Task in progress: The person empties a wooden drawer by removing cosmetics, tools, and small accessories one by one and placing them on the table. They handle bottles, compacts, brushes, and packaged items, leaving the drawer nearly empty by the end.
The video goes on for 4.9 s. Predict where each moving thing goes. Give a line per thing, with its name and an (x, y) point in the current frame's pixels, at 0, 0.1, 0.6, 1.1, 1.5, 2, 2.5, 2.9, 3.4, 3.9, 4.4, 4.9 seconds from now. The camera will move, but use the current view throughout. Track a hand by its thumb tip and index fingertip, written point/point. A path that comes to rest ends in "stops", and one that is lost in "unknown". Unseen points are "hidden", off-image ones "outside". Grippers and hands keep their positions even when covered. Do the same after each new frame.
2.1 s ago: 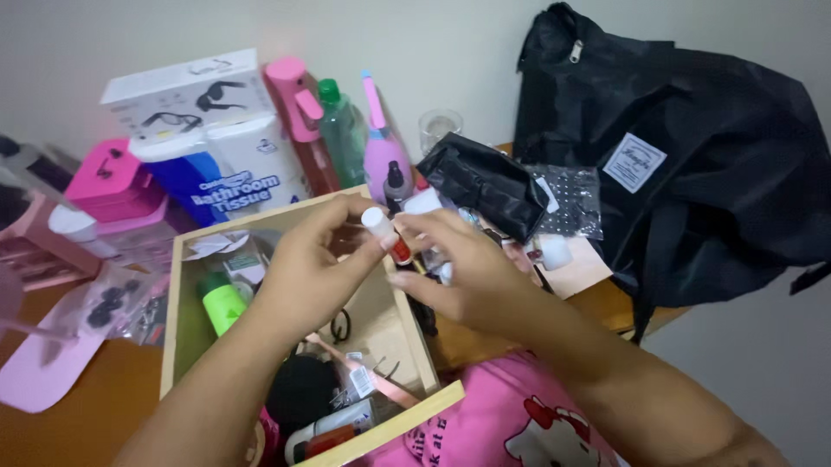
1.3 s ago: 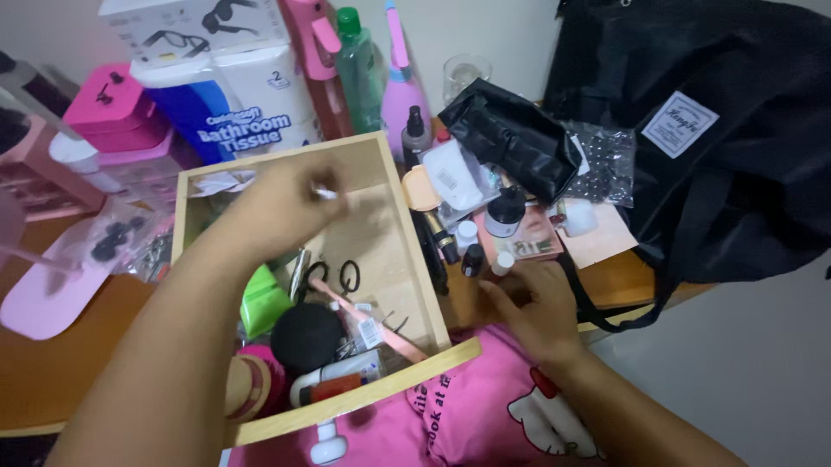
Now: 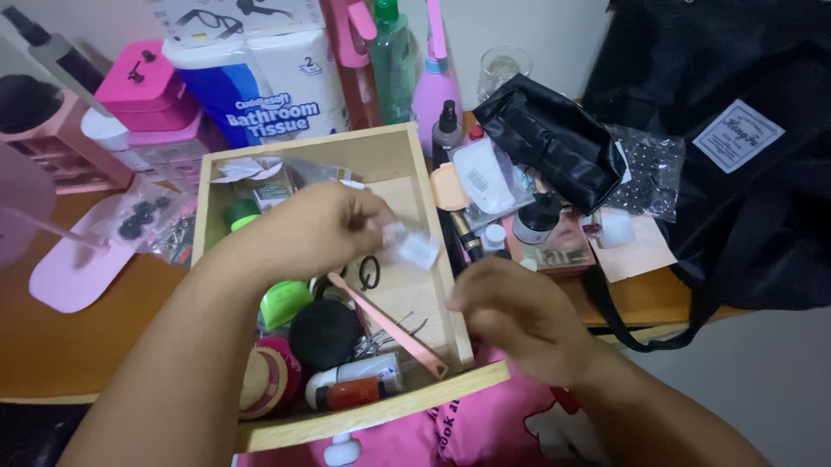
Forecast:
clear wrapper with barcode label: (412, 246) (411, 214) (307, 242) outside hidden hidden hidden hidden hidden hidden hidden hidden
lime green tube: (277, 288) (277, 288) (277, 288) (277, 288) (277, 288) (277, 288) (277, 171) (565, 44) (570, 93) (558, 101) stops
pale pink sachet: (249, 169) (249, 169) (249, 169) (249, 169) (249, 169) (249, 169) (246, 168) (243, 168) (269, 172) (292, 176) (344, 189) (425, 138)
left hand: (390, 240)/(383, 243) (380, 221)/(380, 219) (272, 239)/(281, 216) outside outside (53, 277)/outside (207, 112)/(180, 94) (253, 165)/(240, 155) (264, 195)/(260, 149) (255, 168)/(248, 156) (321, 175)/(311, 150) (245, 128)/(269, 140)
right hand: (474, 315)/(456, 304) (484, 346)/(467, 325) (490, 360)/(489, 339) (412, 316)/(414, 312) (404, 288)/(406, 279) (313, 245)/(326, 227) (297, 214)/(309, 182) (574, 99)/(601, 28) (573, 127)/(610, 80) (565, 127)/(589, 76) (379, 213)/(382, 176) (464, 162)/(454, 148)

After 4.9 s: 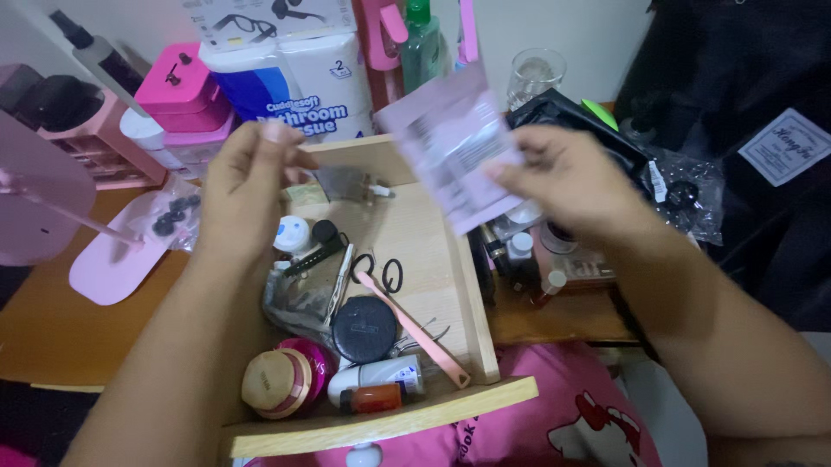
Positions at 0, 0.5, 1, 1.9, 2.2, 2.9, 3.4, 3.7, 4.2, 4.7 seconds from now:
pale pink sachet: (454, 147) (570, 112) (573, 101) (579, 111) stops
small white and yellow sachet: (306, 195) hidden hidden (619, 79) (624, 101) (614, 105) stops
bunch of metal tools and clear plastic sleeve: (309, 293) (309, 293) (309, 293) (309, 293) (326, 292) (302, 306) (362, 173) (539, 163) (530, 172) (508, 177)
left hand: (278, 137)/(300, 149) (307, 202)/(295, 160) (294, 203)/(284, 177) (333, 257)/(306, 225) (368, 272)/(311, 232) (333, 278)/(317, 250) (356, 101)/(316, 92) (517, 60)/(475, 49) (506, 118)/(491, 90) (327, 140)/(321, 121)
right hand: (496, 173)/(486, 158) (606, 121)/(635, 96) (557, 128)/(572, 98) (667, 75)/(665, 58) (667, 103)/(680, 91) (656, 235)/(673, 223) (654, 237)/(674, 220) (649, 236)/(673, 219) (646, 238)/(665, 221) (646, 235)/(663, 224)

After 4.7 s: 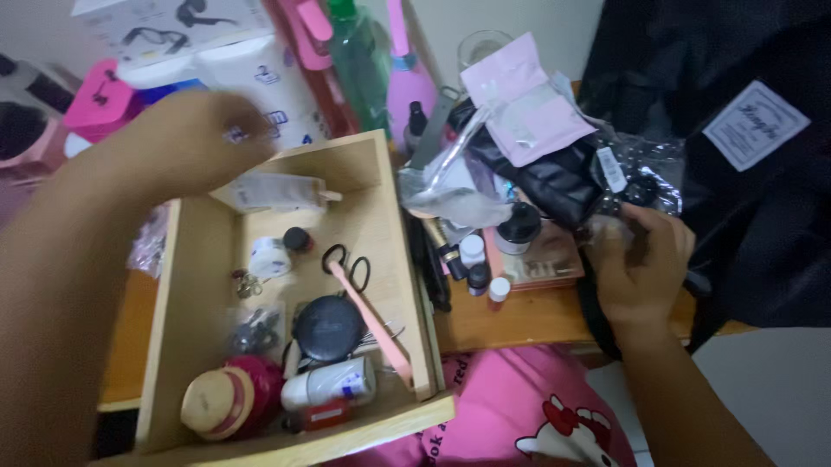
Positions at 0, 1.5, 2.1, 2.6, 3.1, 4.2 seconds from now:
small white jar with blue label: (269, 257) (594, 262) (566, 261) (564, 243) stops
small red jar with black lid: (297, 240) (297, 240) (296, 237) (381, 241) (481, 329) (529, 372)
left hand: (265, 152)/(261, 132) (608, 250)/(590, 226) (309, 253)/(295, 211) (371, 282)/(370, 219) (473, 392)/(482, 311) (521, 431)/(531, 343)
right hand: (607, 227)/(625, 215) (558, 278)/(605, 230) (548, 278)/(601, 213) (645, 278)/(655, 241) (503, 356)/(467, 311) (570, 341)/(523, 361)

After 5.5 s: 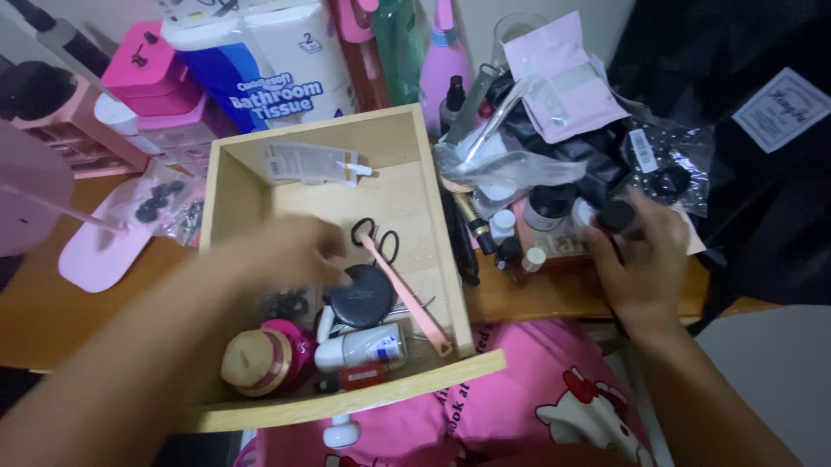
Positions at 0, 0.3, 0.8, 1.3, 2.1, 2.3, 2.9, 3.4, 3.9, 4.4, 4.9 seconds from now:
round black compact: (361, 296) (363, 293) (495, 209) (653, 124) (658, 128) (654, 134) stops
round magenta jar: hidden hidden hidden hidden hidden hidden hidden (367, 236) (653, 37) (648, 70) (651, 57)
beige compact stacked with magenta jar: (265, 359) (265, 359) (265, 359) (265, 359) (267, 360) (264, 359) (254, 362) (302, 267) (453, 142) (558, 54) (579, 57)
left hand: (339, 285)/(340, 252) (355, 306)/(361, 273) (450, 236)/(459, 188) (367, 244)/(374, 200) (282, 361)/(285, 324) (273, 369)/(289, 327) (286, 376)/(286, 328) (340, 251)/(349, 197) (449, 110)/(438, 106) (554, 35)/(511, 18) (563, 32)/(521, 36)
right hand: (591, 235)/(636, 190) (634, 233)/(684, 199) (557, 243)/(545, 180) (665, 124)/(707, 89) (679, 135)/(690, 134) (686, 145)/(696, 141) (691, 147)/(699, 145) (493, 255)/(481, 210) (697, 57)/(709, 25) (665, 74)/(673, 67) (625, 103)/(664, 62)

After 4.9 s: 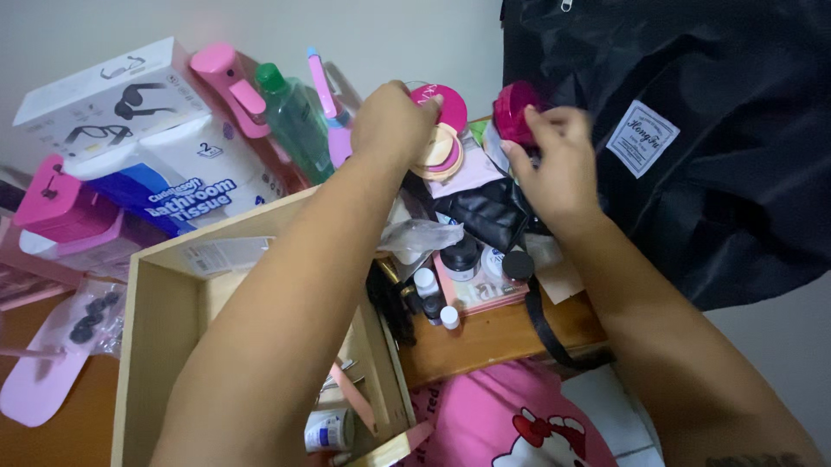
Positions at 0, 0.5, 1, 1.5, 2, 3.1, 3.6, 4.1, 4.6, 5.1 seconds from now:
round magenta jar: (518, 112) (484, 132) (474, 142) stops
beige compact stacked with magenta jar: (438, 134) (431, 135) (418, 128) stops
flat pouch with white spout: hidden hidden hidden (252, 261) (242, 252) (426, 150) stops
pink toothbrush: (348, 389) (348, 389) (348, 389) (348, 389) (348, 389) (348, 389) (329, 366) (317, 311) (518, 147) (501, 176)
left hand: (438, 103)/(406, 110) (421, 96)/(388, 107) (271, 186)/(263, 179) (218, 273)/(223, 240) (195, 232)/(194, 232) (280, 353)/(288, 318) (264, 333)/(268, 327) (221, 295)/(237, 260) (287, 371)/(274, 355) (303, 376)/(277, 340)
right hand: (509, 153)/(532, 114) (501, 146)/(512, 127) (552, 161)/(552, 145) (566, 242)/(577, 229) (558, 246)/(567, 229) (568, 242)/(574, 228) (561, 252)/(567, 239) (351, 323)/(332, 269) (534, 156)/(543, 126) (415, 197)/(411, 156)

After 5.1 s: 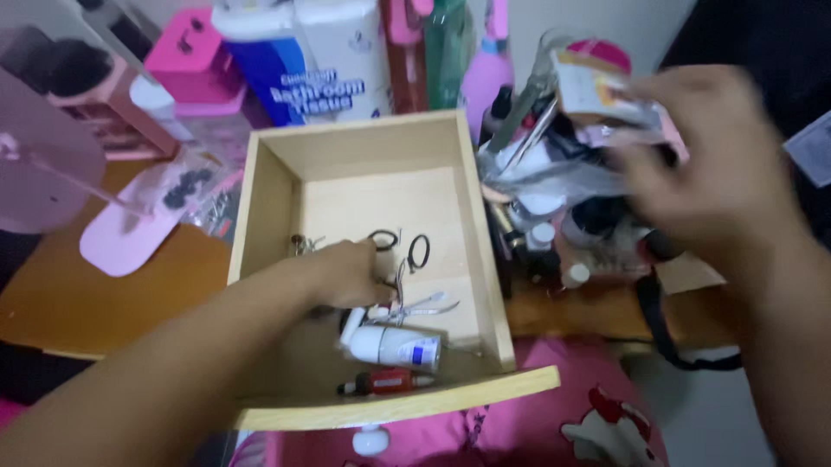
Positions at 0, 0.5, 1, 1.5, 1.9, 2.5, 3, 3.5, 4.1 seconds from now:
dark nail polish bottle with long white cap: (353, 322) (360, 305) (309, 222) (297, 195) (239, 227) (239, 249) (534, 289) (738, 365) (610, 297)
white roll-on deodorant: (395, 346) (395, 346) (370, 333) (410, 278) (708, 258) (706, 289) (715, 301) (726, 294) (726, 294)
left hand: (390, 297)/(364, 257) (373, 307)/(375, 273) (305, 252)/(321, 217) (301, 199)/(305, 167) (222, 228)/(224, 198) (229, 254)/(219, 207) (461, 303)/(449, 245) (668, 386)/(639, 327) (328, 276)/(316, 252)
right hand: (618, 143)/(634, 96) (424, 324)/(409, 287) (392, 359)/(364, 309) (420, 298)/(402, 264) (710, 280)/(716, 210) (703, 309)/(716, 264) (693, 320)/(720, 261) (693, 374)/(698, 330) (601, 288)/(599, 279)

